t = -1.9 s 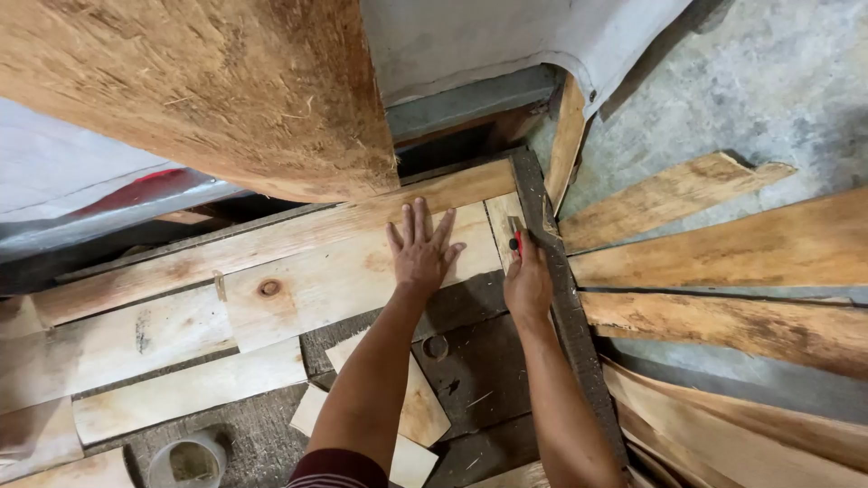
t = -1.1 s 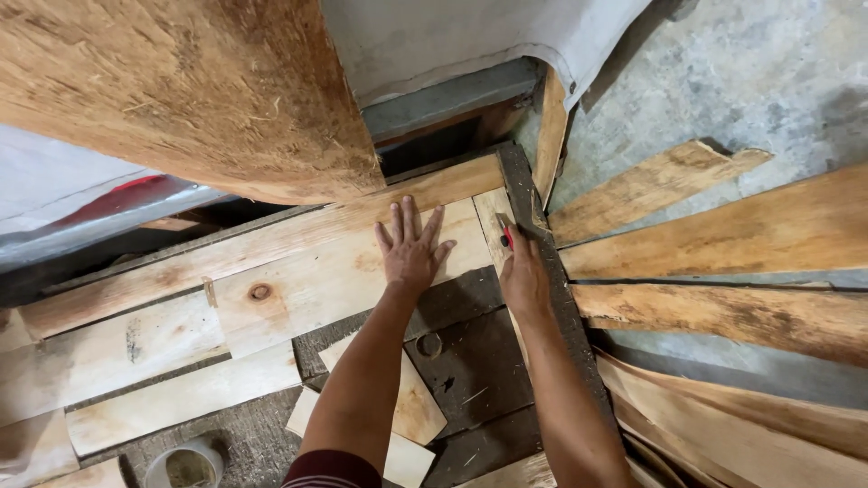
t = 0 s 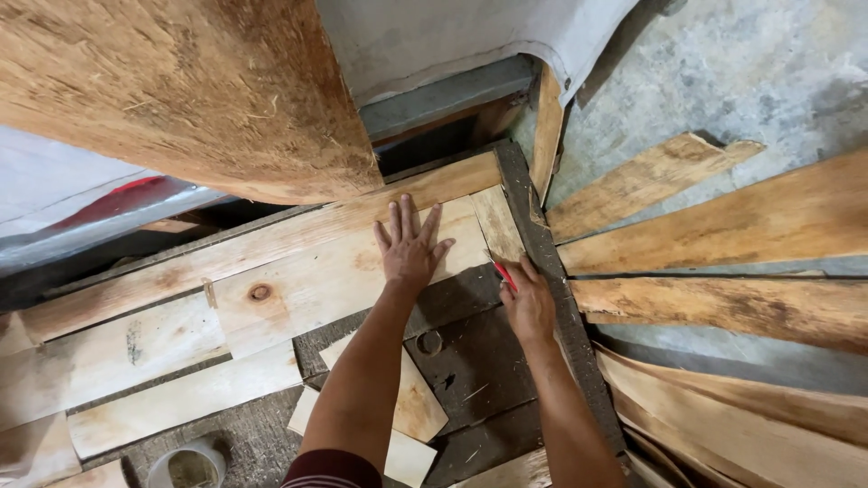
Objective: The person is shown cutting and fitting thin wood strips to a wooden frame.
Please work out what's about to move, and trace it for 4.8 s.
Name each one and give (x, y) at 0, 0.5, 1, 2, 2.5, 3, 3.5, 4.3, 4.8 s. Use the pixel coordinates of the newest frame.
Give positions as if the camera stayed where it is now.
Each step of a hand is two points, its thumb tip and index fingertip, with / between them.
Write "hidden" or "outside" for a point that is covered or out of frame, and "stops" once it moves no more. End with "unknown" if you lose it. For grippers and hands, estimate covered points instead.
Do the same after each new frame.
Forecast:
red utility knife: (503, 272) (505, 253) (503, 247) (484, 224) (482, 225) (488, 233) (488, 240) (465, 255) (441, 258)
left hand: (453, 242)/(437, 202) (453, 241)/(436, 201) (452, 240)/(436, 201) (452, 241)/(436, 203) (452, 242)/(436, 202) (452, 241)/(427, 200) (447, 237)/(429, 200) (434, 245)/(429, 204) (423, 252)/(427, 208)
right hand: (503, 286)/(502, 259) (508, 273)/(513, 241) (505, 267)/(506, 240) (498, 245)/(491, 216) (495, 242)/(491, 214) (495, 248)/(497, 217) (496, 256)/(499, 224) (478, 267)/(478, 240) (452, 261)/(452, 241)

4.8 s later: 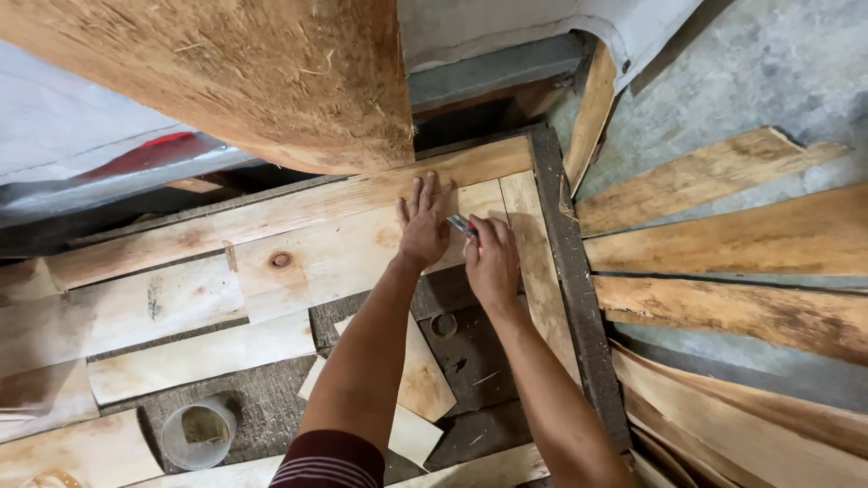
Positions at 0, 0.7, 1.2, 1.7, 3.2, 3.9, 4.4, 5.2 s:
coil of brown paper tape: (443, 324) (446, 324) (445, 316) (473, 217) (488, 211) (471, 208) (466, 213) (472, 225)
left hand: (441, 227)/(450, 182) (442, 226)/(451, 183) (442, 226)/(450, 182) (450, 216)/(456, 210) (452, 220)/(455, 220) (466, 222)/(465, 217) (462, 221)/(463, 217) (466, 227)/(465, 225)
right hand: (472, 238)/(474, 218) (463, 332)/(456, 319) (461, 321)/(461, 314) (487, 224)/(485, 224) (491, 218)/(495, 211) (472, 210)/(475, 213) (479, 216)/(470, 208) (467, 221)/(463, 224)

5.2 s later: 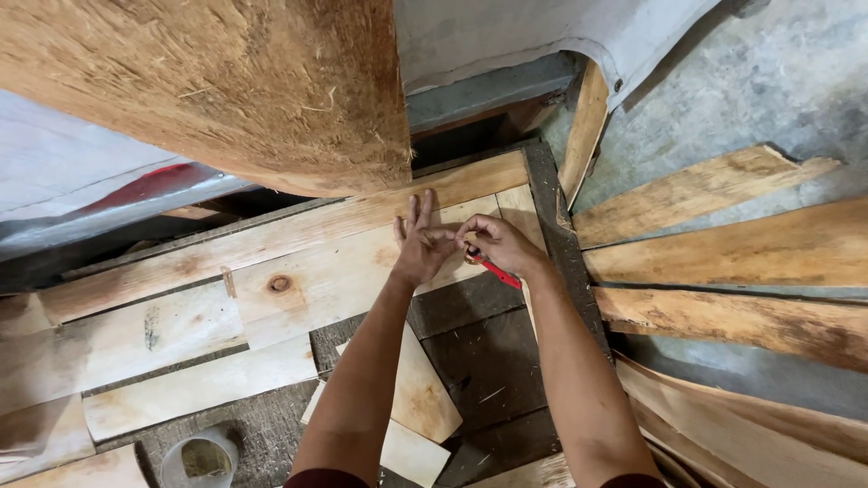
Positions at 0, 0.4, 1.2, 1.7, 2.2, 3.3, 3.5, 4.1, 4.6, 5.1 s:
coil of brown paper tape: (469, 244) (471, 245) (517, 227) (504, 221) (501, 208) (504, 216) stops
left hand: (463, 246)/(462, 243) (463, 247)/(463, 242) (458, 229)/(454, 200) stops
right hand: (464, 240)/(460, 242) (465, 238)/(461, 242) (523, 214)/(519, 214) (507, 205)/(504, 207) (492, 192)/(499, 201) (489, 183)/(499, 196) (488, 184)/(500, 195) (487, 185)/(504, 200) (485, 187)/(515, 185) (485, 188)/(513, 190)

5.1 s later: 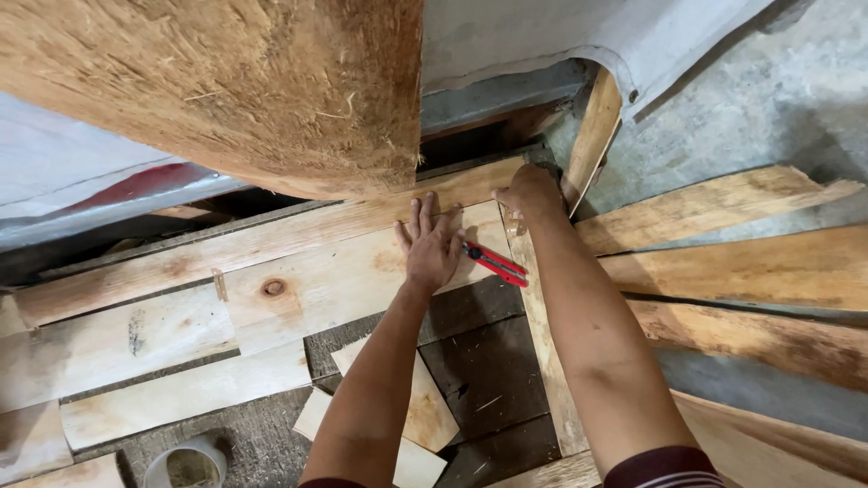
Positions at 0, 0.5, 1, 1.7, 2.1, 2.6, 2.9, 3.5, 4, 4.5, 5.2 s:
coil of brown paper tape: (513, 221) (511, 220) (510, 216) (509, 208) (517, 196) (509, 196) (502, 195) (517, 200) (499, 199) (496, 193) (494, 193)
left hand: (463, 232)/(456, 208) (463, 234)/(457, 208) (465, 233)/(459, 207) (456, 229)/(453, 212) (460, 211)/(461, 191) (461, 221)/(483, 185) (457, 221)/(481, 180) (462, 216)/(477, 181) (462, 218)/(483, 182) (464, 222)/(490, 186) (462, 222)/(491, 186)
right hand: (491, 196)/(519, 199) (491, 195)/(522, 191) (482, 203)/(520, 190) (516, 200)/(517, 189) (514, 204)/(520, 185) (509, 202)/(514, 175) (497, 211)/(508, 191) (509, 212)/(527, 198) (489, 210)/(505, 195) (484, 201)/(503, 194) (483, 197)/(499, 194)

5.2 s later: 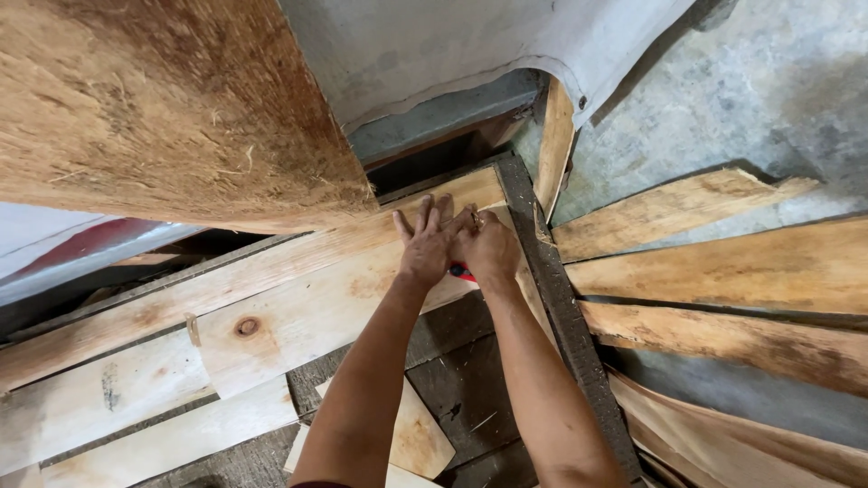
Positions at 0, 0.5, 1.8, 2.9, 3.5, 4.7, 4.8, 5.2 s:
red utility knife: (465, 274) (465, 274) (465, 274) (465, 274) (470, 273) (461, 313) stops
coil of brown paper tape: (475, 216) (473, 218) (470, 239) (486, 241) (488, 238) (493, 241) (492, 242) (485, 246)
right hand: (464, 221)/(480, 215) (464, 226)/(478, 216) (487, 266)/(490, 260) (506, 285)/(508, 275) (469, 295)/(478, 265) (506, 271)/(510, 255) (507, 274)/(510, 257) (503, 283)/(500, 260)

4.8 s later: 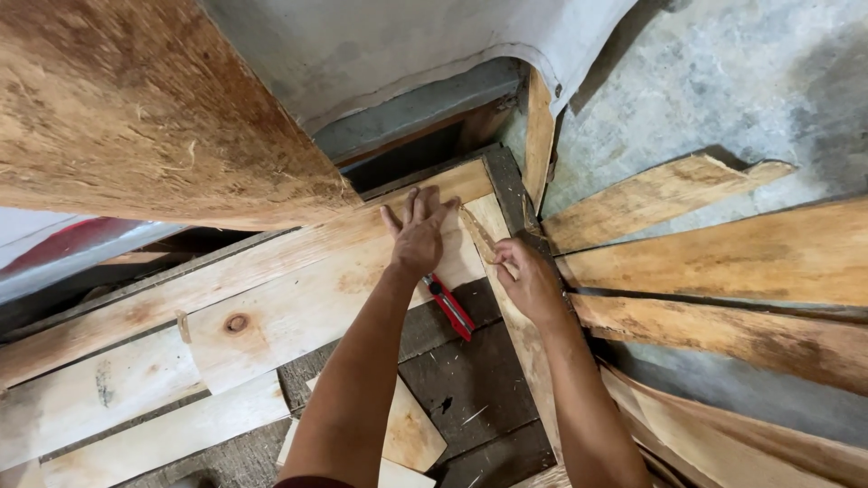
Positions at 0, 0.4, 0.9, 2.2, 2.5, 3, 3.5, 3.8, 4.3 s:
right hand: (496, 265)/(498, 248) (493, 275)/(489, 252) (487, 280)/(499, 234) (490, 275)/(501, 232) (489, 274)/(516, 229) (494, 257)/(495, 242) (485, 263)/(493, 235) (488, 249)/(497, 223) (497, 274)/(488, 247)

